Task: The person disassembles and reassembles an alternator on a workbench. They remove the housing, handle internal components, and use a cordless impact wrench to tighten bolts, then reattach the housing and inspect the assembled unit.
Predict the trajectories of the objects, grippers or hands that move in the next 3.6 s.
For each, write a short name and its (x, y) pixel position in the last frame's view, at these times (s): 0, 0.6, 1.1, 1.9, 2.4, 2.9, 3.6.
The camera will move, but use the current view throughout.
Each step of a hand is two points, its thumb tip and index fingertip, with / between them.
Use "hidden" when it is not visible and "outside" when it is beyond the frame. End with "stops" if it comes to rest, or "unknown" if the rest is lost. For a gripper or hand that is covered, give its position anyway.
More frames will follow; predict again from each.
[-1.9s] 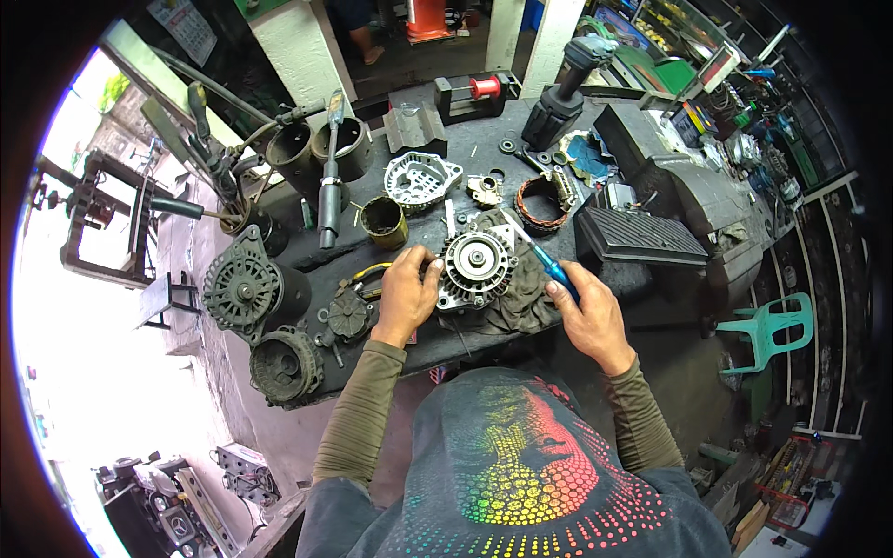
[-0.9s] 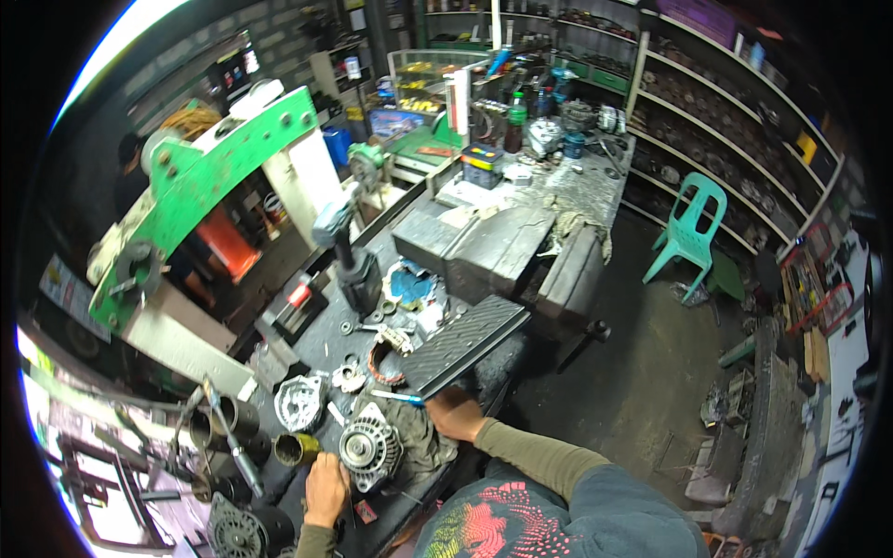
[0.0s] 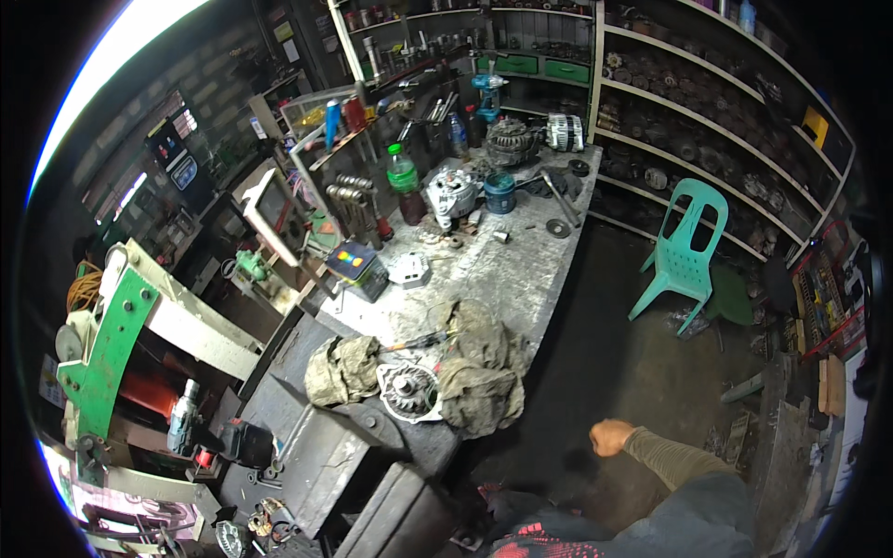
cordless impact wrench: (212, 432) (212, 432) (212, 432) (212, 432) (212, 432) (223, 421) (142, 431)
socket extension bar: hidden hidden (540, 188) (505, 285) outside outside outside
metal ratchet handle: (560, 197) (555, 186) (547, 187) (520, 162) hidden hidden hidden
left hand: outside (502, 368)/(482, 357) (535, 190)/(524, 178) (519, 275)/(498, 280) outside outside outside
right hand: (598, 447)/(596, 445) (556, 212)/(560, 211) (540, 197)/(545, 190) (512, 165)/(510, 156) (286, 416)/(268, 407) (220, 441)/(231, 419) (132, 409)/(128, 388)

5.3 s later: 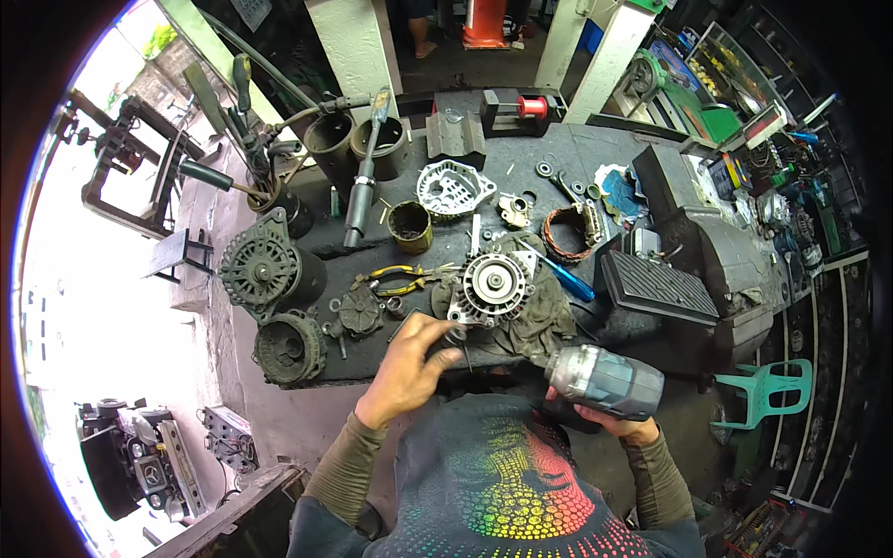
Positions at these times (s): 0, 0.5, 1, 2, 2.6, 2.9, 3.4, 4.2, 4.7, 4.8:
cordless impact wrench: (600, 388) (580, 413) (587, 373) (529, 297) (533, 270) (515, 267) (524, 270) (524, 282) (620, 304) (620, 310)
socket extension bar: (455, 339) (483, 394) (504, 323) (456, 274) (466, 273) (458, 273) (461, 275) (451, 279) (537, 285) (537, 286)
left hand: (452, 352)/(449, 325) (488, 416)/(510, 385) (499, 347)/(524, 309) (488, 331)/(475, 256) (500, 333)/(480, 261) (501, 334)/(480, 261) (499, 334)/(479, 262) (463, 288)/(474, 267) (511, 298)/(555, 280) (513, 299)/(556, 282)
right hand: (570, 415)/(569, 380) (564, 443)/(562, 401) (575, 410)/(576, 357) (538, 318)/(525, 277) (551, 308)/(539, 273) (541, 303)/(520, 261) (545, 299)/(530, 264) (529, 317)/(532, 288) (618, 338)/(612, 298) (617, 339)/(614, 302)

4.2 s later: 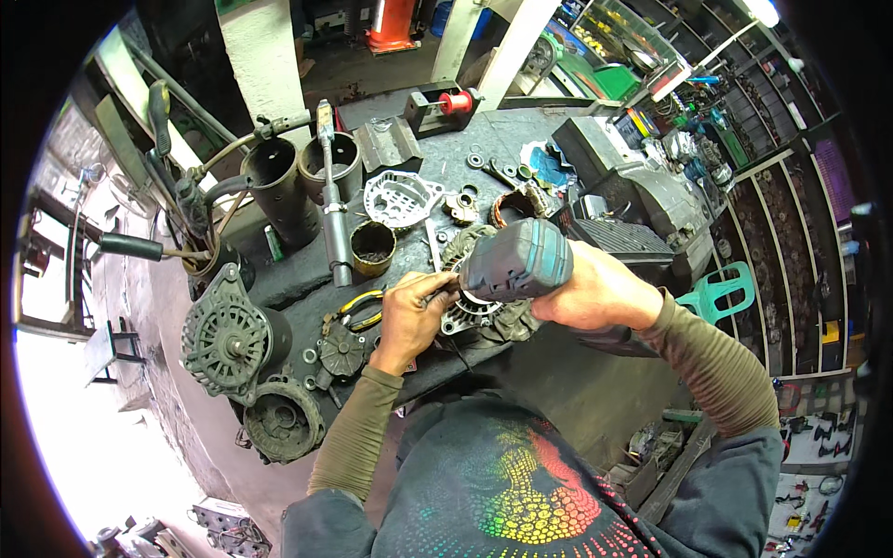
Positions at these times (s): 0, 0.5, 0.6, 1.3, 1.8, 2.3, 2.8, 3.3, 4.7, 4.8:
cordless impact wrench: (533, 272) (618, 268) (616, 273) (617, 278) (612, 268) (607, 262) (629, 244) (575, 224) stops
socket extension bar: (442, 290) (532, 271) (530, 272) (528, 270) (526, 268) (524, 271) (534, 248) (493, 233) (479, 235) (477, 235)
left hand: (448, 295)/(455, 272) (498, 291)/(532, 262) (498, 292)/(532, 264) (507, 298)/(518, 246) (506, 295)/(492, 258) (506, 293)/(493, 258) (532, 269)/(536, 238) (487, 267)/(493, 227) (503, 278)/(461, 239) (503, 278)/(461, 238)
right hand: (540, 302)/(530, 275) (618, 295)/(601, 264) (616, 297)/(602, 267) (607, 303)/(590, 265) (606, 291)/(587, 259) (608, 285)/(591, 254) (626, 270)/(602, 235) (578, 249)/(560, 217) (563, 256)/(552, 246) (563, 256)/(552, 247)

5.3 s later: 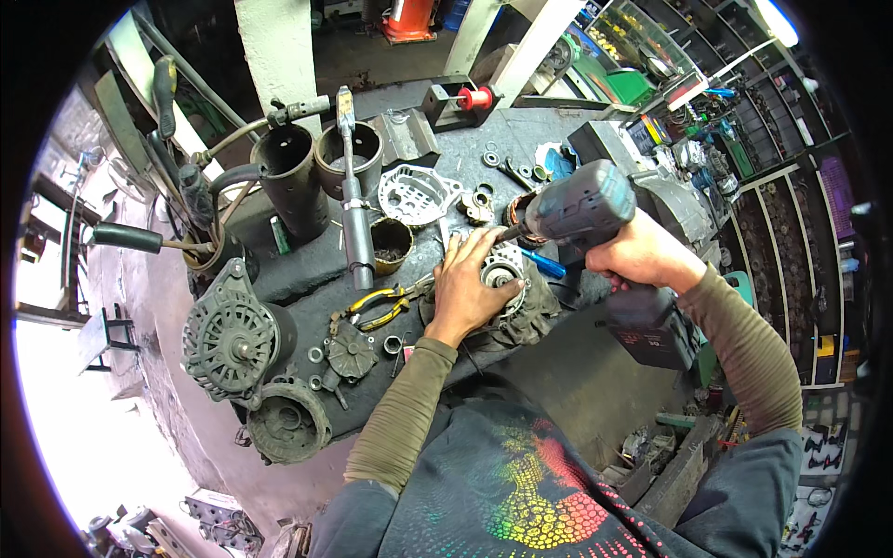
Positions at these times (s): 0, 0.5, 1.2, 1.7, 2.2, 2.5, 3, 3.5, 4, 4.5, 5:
silver alternator with pulley: (498, 280) (498, 286) (496, 289) (495, 288) (500, 288) (500, 282) (500, 282) (500, 282) (500, 282) (472, 300) (482, 287)
cordless impact wrench: (603, 234) (632, 318) (609, 333) (612, 323) (598, 315) (689, 278) (593, 82) (507, 105) (540, 103) (540, 111) (540, 111)
socket extension bar: (508, 234) (538, 319) (521, 328) (517, 325) (517, 329) (572, 288) (554, 80) (499, 91) (531, 90) (538, 98) (538, 98)
left hand: (516, 282)/(497, 229) (502, 357)/(523, 314) (489, 333)/(497, 266) (493, 334)/(496, 270) (511, 338)/(514, 287) (575, 299)/(590, 258) (570, 93)/(576, 62) (522, 97)/(509, 81) (534, 109)/(524, 71) (480, 336)/(437, 278) (493, 333)/(440, 275)
right hand: (593, 262)/(573, 234) (631, 353)/(610, 306) (610, 364)/(596, 330) (603, 357)/(587, 323) (607, 359)/(600, 320) (692, 349)/(677, 296) (610, 108)/(592, 65) (530, 111)/(514, 93) (551, 117)/(549, 99) (503, 307)/(483, 275) (491, 276)/(513, 251)

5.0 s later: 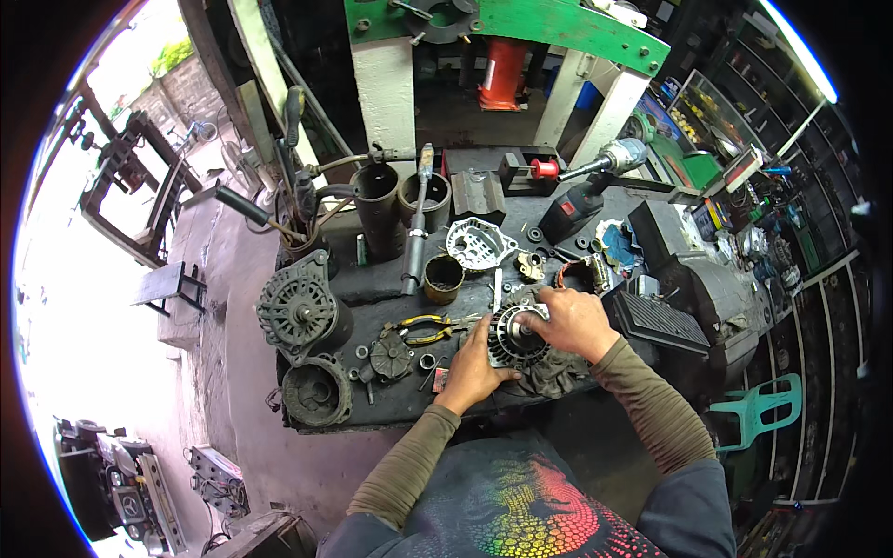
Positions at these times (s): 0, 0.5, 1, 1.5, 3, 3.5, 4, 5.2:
silver alternator with pulley: (516, 332) (511, 335) (519, 332) (514, 333) (538, 373) (544, 377) (537, 381) (595, 361)
left hand: (517, 376)/(484, 315) (514, 376)/(485, 313) (517, 376)/(486, 312) (514, 377)/(486, 316) (568, 354)/(551, 346) (565, 356)/(548, 344) (565, 356)/(549, 344) (586, 331)/(587, 312)
right hand: (521, 320)/(548, 305) (524, 350)/(519, 316) (520, 296)/(557, 306) (510, 343)/(535, 308) (537, 407)/(559, 380) (566, 403)/(537, 426) (562, 394)/(543, 408) (580, 372)/(573, 364)

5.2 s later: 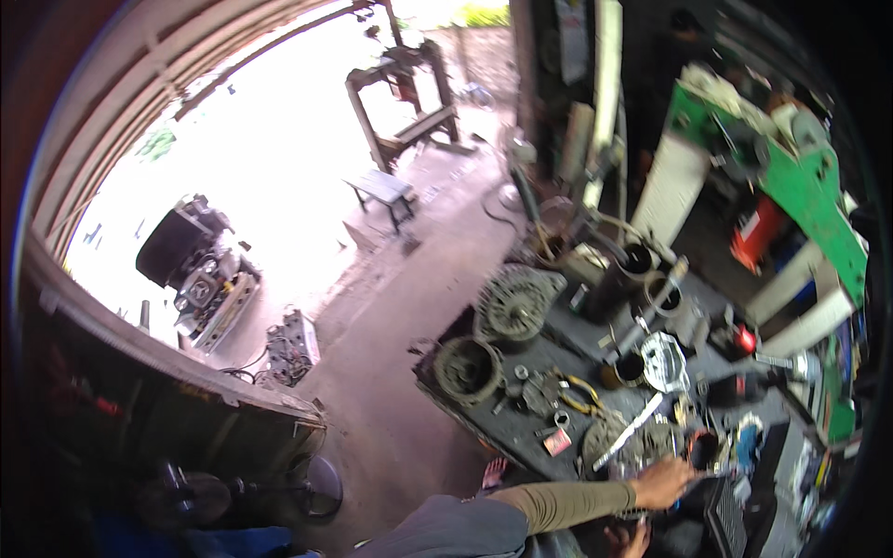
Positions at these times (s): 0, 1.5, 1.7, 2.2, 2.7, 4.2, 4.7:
silver alternator with pulley: (659, 519) (620, 508) (627, 511) (629, 483) (627, 477) (640, 469) (637, 467)
left hand: (676, 490)/(688, 477) (649, 489)/(626, 478) (640, 509)/(633, 472) (644, 446)/(647, 445) (639, 443)/(641, 438) (647, 438)/(647, 437) (647, 436)/(648, 437)
right hand: (643, 518)/(643, 509) (637, 531)/(623, 514) (643, 531)/(631, 513) (658, 496)/(646, 492) (638, 499)/(637, 492) (629, 504)/(653, 489) (649, 496)/(628, 497)

